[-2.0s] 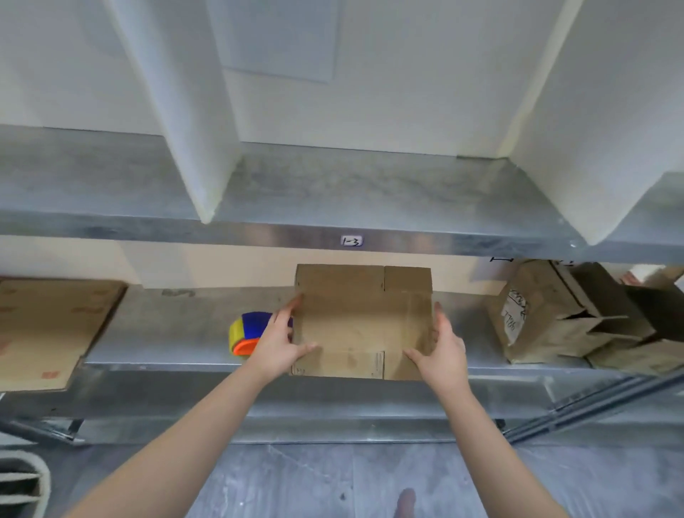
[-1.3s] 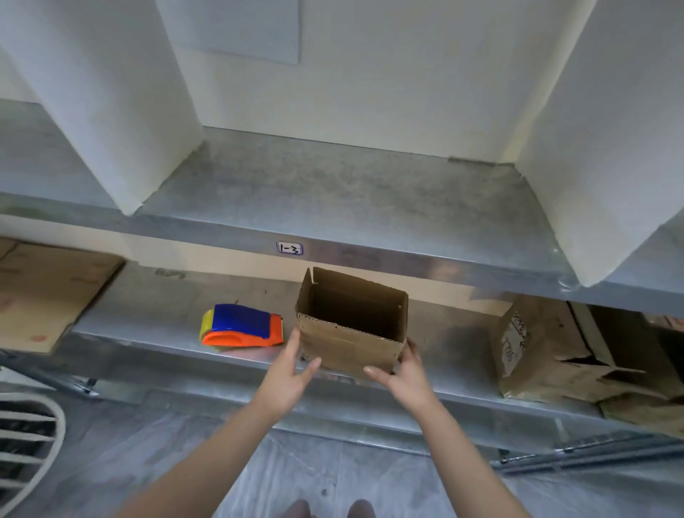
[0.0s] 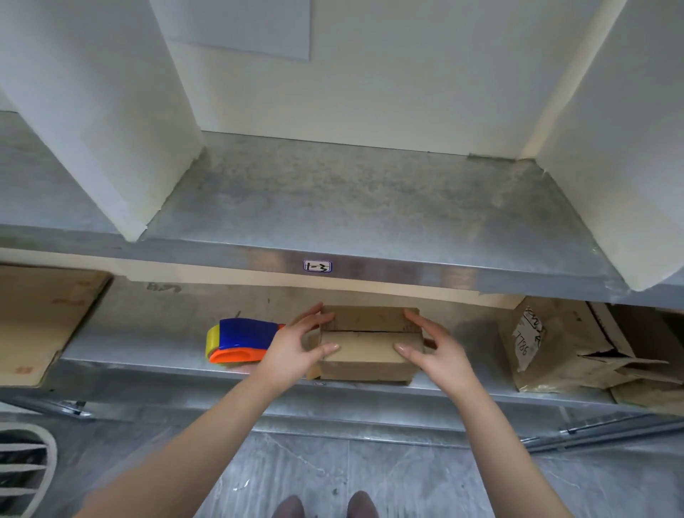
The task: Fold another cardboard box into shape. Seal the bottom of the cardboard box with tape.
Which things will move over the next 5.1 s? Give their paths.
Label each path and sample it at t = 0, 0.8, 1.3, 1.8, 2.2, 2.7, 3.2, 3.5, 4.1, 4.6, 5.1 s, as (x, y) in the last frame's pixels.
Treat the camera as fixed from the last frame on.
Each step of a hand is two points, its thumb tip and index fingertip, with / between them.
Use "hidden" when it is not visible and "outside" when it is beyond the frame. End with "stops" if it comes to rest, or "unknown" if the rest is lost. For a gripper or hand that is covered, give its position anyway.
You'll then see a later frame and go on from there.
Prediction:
small brown cardboard box: (369, 342) (364, 353) (372, 357) (370, 337) stops
blue and orange tape dispenser: (244, 341) (244, 341) (244, 341) (244, 341) (244, 341) (244, 341) (256, 339) (263, 340) (240, 347) (231, 320) (280, 311)
left hand: (337, 345)/(335, 314) (341, 371)/(328, 327) (346, 365)/(340, 330) (346, 343)/(343, 319) (348, 332)/(346, 301) (260, 362)/(255, 331) (245, 353)/(251, 312) (250, 351)/(258, 321) (223, 357)/(235, 333) (195, 325)/(219, 302) (245, 319)/(267, 290)
right hand: (396, 344)/(405, 309) (387, 354)/(399, 319) (401, 367)/(410, 338) (398, 349)/(406, 322) (406, 338)/(411, 308) (301, 349)/(298, 320) (275, 361)/(287, 333) (287, 366)/(302, 341) (284, 369)/(298, 346) (286, 327)/(291, 306) (342, 318)/(331, 316)

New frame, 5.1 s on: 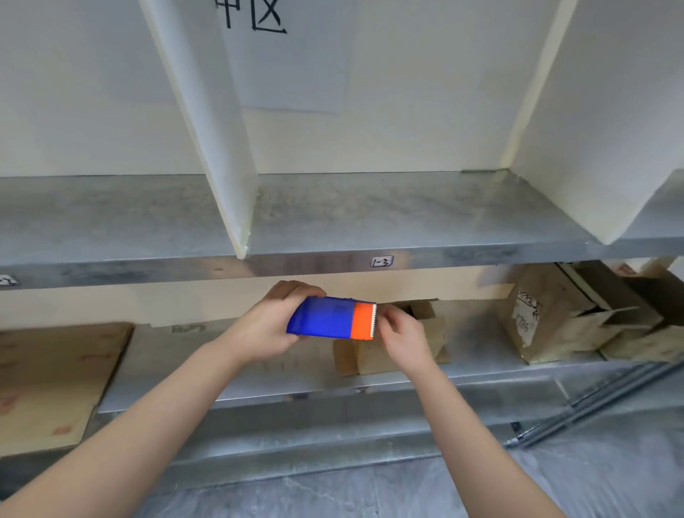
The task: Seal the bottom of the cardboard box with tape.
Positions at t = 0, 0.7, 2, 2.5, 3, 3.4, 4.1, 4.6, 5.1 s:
small brown cardboard box: (385, 347) (385, 347) (385, 347) (385, 347) (393, 334) (384, 346) (334, 356) stops
blue and orange tape dispenser: (328, 318) (371, 303) (369, 310) (369, 311) (361, 318) (347, 328) (280, 335) (227, 347) (229, 351)
left hand: (305, 327)/(322, 297) (364, 320)/(359, 287) (354, 327)/(367, 310) (354, 327)/(370, 299) (351, 332)/(344, 298) (336, 346)/(332, 308) (266, 353)/(275, 309) (213, 365)/(224, 322) (216, 368)/(226, 326)
right hand: (381, 316)/(371, 317) (471, 298)/(462, 307) (436, 319)/(427, 323) (437, 325)/(439, 315) (413, 332)/(416, 300) (405, 345)/(410, 313) (354, 359)/(366, 323) stops

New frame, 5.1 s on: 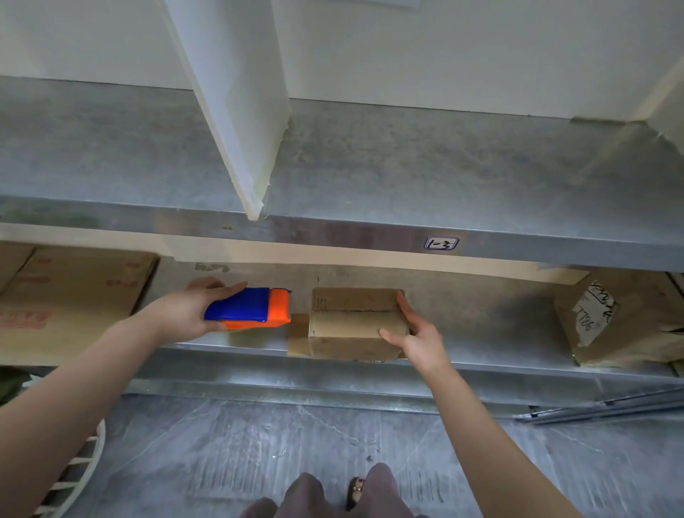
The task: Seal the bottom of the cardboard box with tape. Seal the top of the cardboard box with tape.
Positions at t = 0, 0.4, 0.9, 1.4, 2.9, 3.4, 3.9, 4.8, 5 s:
small brown cardboard box: (357, 323) (355, 324) (354, 323) (355, 321) (374, 313) (364, 308) (358, 308) stops
blue and orange tape dispenser: (246, 308) (246, 311) (271, 320) (258, 326) (253, 326) (253, 326) (253, 326) (236, 322) (235, 324)
left hand: (232, 321)/(245, 277) (233, 321)/(247, 280) (264, 327)/(273, 286) (247, 331)/(260, 297) (358, 347)/(343, 291) (365, 345)/(353, 305) (256, 351)/(258, 309) (238, 339)/(246, 310) (237, 341)/(246, 310)
right hand: (379, 331)/(397, 295) (379, 330)/(396, 293) (378, 327)/(395, 292) (378, 326)/(397, 291) (410, 311)/(409, 284) (368, 339)/(377, 302) (318, 345)/(315, 316) (295, 337)/(305, 313) (297, 338)/(303, 312)

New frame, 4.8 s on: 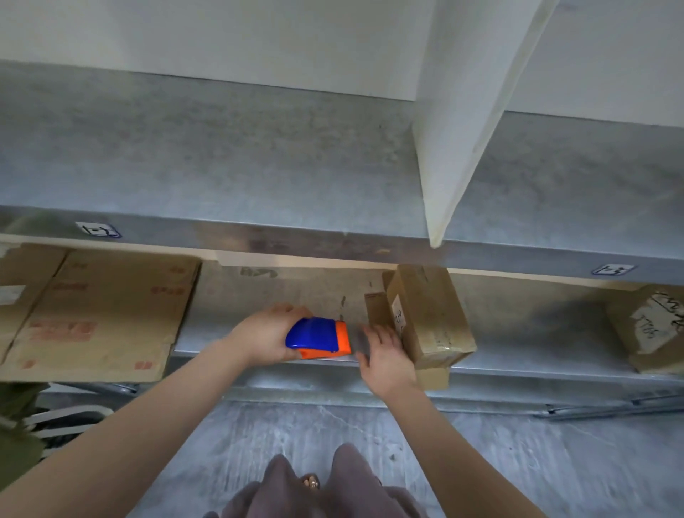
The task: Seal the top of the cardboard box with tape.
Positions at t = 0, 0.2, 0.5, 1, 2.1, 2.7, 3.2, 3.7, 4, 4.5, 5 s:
blue and orange tape dispenser: (314, 336) (314, 338) (316, 338) (312, 346) (337, 306) (345, 346) (363, 355) (369, 352) (362, 353) (311, 344) (362, 338)
left hand: (309, 352)/(312, 320) (309, 355)/(313, 321) (306, 355)/(312, 323) (303, 364)/(309, 328) (301, 311)/(329, 273) (323, 370)/(331, 318) (350, 378)/(345, 327) (356, 373)/(355, 325) (346, 371)/(351, 325) (288, 356)/(304, 315) (355, 350)/(354, 313)
right hand: (360, 347)/(366, 322) (362, 348)/(364, 321) (363, 349)/(364, 322) (361, 354)/(362, 324) (381, 320)/(374, 317) (497, 351)/(499, 363) (478, 346)/(476, 350) (465, 348)/(467, 329) (433, 350)/(433, 313) (429, 348)/(433, 311) (427, 347)/(436, 311)

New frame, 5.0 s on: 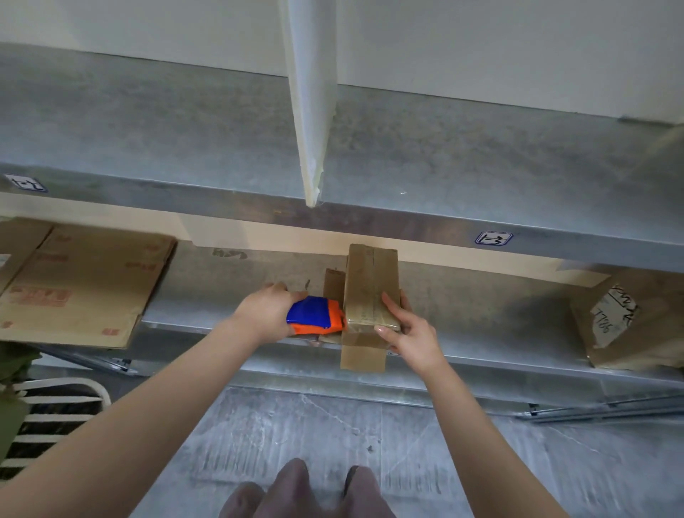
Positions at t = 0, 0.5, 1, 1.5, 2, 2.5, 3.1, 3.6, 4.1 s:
small brown cardboard box: (370, 298) (371, 299) (370, 300) (375, 296) (375, 301) (374, 298) (375, 298) (384, 301) (395, 313)
blue and orange tape dispenser: (311, 315) (280, 308) (266, 308) (260, 310) stops
left hand: (303, 326)/(307, 292) (271, 316)/(282, 287) (263, 317)/(267, 280) (366, 342)/(375, 308) (359, 337)/(350, 302) (360, 329)/(348, 293) (357, 337)/(358, 280) (378, 346)/(369, 294) (377, 303)/(377, 268)
right hand: (373, 326)/(382, 292) (374, 328)/(382, 294) (376, 325)/(385, 291) (389, 344)/(389, 314) (385, 342)/(385, 318) (386, 331)/(389, 314) (404, 338)/(398, 303) (396, 334)/(410, 298) (419, 342)/(432, 301)

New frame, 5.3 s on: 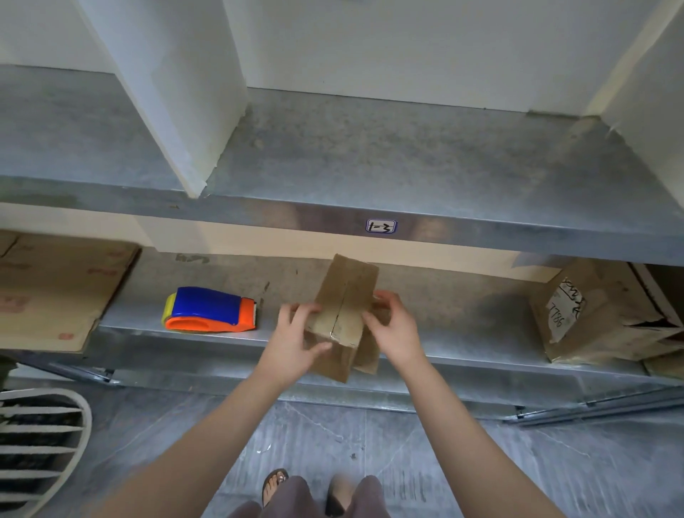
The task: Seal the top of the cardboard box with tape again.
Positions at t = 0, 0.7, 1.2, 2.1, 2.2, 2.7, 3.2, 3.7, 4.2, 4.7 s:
small brown cardboard box: (343, 312) (325, 298) stops
blue and orange tape dispenser: (210, 310) (210, 310) (211, 310) (195, 314) (195, 315) (177, 314) (192, 309) (224, 310) (247, 314) (245, 313)
left hand: (331, 344)/(322, 309) (221, 328)/(232, 298) (202, 324)/(211, 282) (180, 325)/(196, 298) (179, 324)/(196, 299) (157, 322)/(175, 292) (167, 330)/(186, 286) (201, 328)/(219, 287) (230, 329)/(242, 292) (230, 328)/(242, 291)
right hand: (362, 314)/(372, 293) (264, 332)/(264, 302) (246, 325)/(255, 303) (258, 330)/(268, 314) (257, 329)/(268, 314) (239, 323)/(238, 305) (312, 325)/(308, 338) (370, 324)/(368, 332) (350, 322)/(348, 323) (321, 317)/(339, 288)

